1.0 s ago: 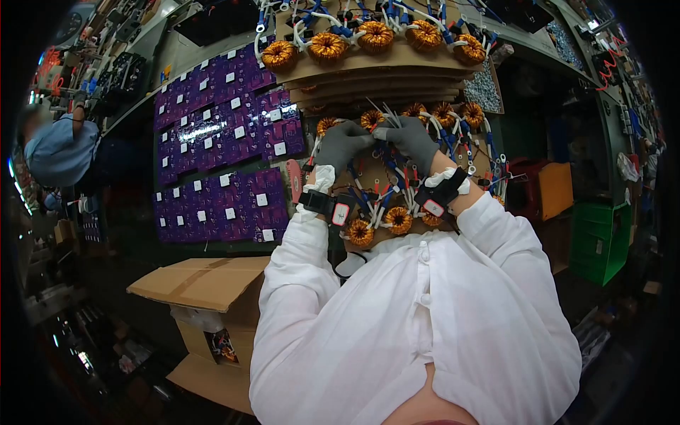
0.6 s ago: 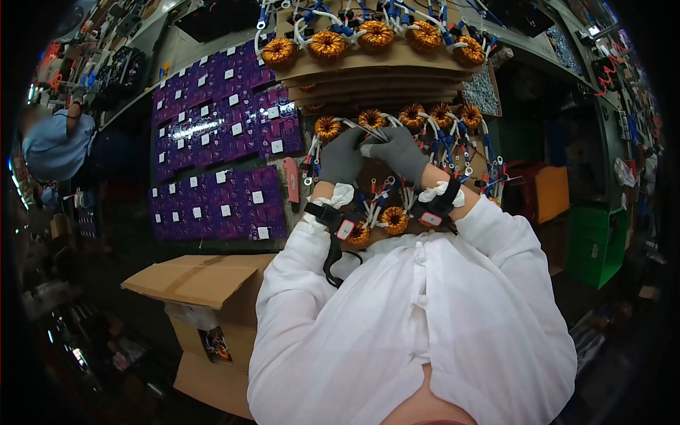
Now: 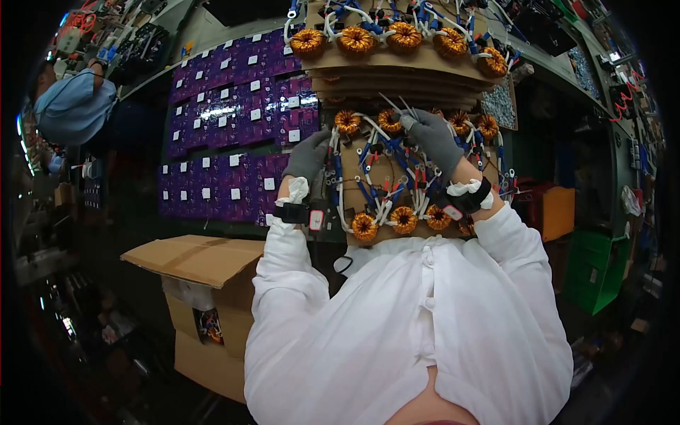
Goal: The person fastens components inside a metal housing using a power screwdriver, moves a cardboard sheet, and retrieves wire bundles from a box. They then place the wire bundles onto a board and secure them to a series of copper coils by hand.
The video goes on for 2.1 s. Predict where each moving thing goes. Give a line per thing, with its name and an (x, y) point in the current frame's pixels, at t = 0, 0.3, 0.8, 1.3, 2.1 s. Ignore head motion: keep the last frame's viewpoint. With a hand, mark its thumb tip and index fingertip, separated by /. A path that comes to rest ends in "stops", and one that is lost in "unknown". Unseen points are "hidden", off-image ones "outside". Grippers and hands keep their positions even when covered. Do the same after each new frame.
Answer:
bunch of thin grey cable ties: (403, 109) (372, 119) (369, 116) (376, 119) (364, 124)
left hand: (322, 142)/(321, 132) (329, 155)/(337, 142) (348, 145)/(349, 132) (342, 149)/(345, 129) (349, 141)/(343, 128)
right hand: (407, 116)/(400, 120) (378, 128)/(376, 126) (371, 123)/(372, 128) (370, 130)/(374, 133) (357, 134)/(363, 133)

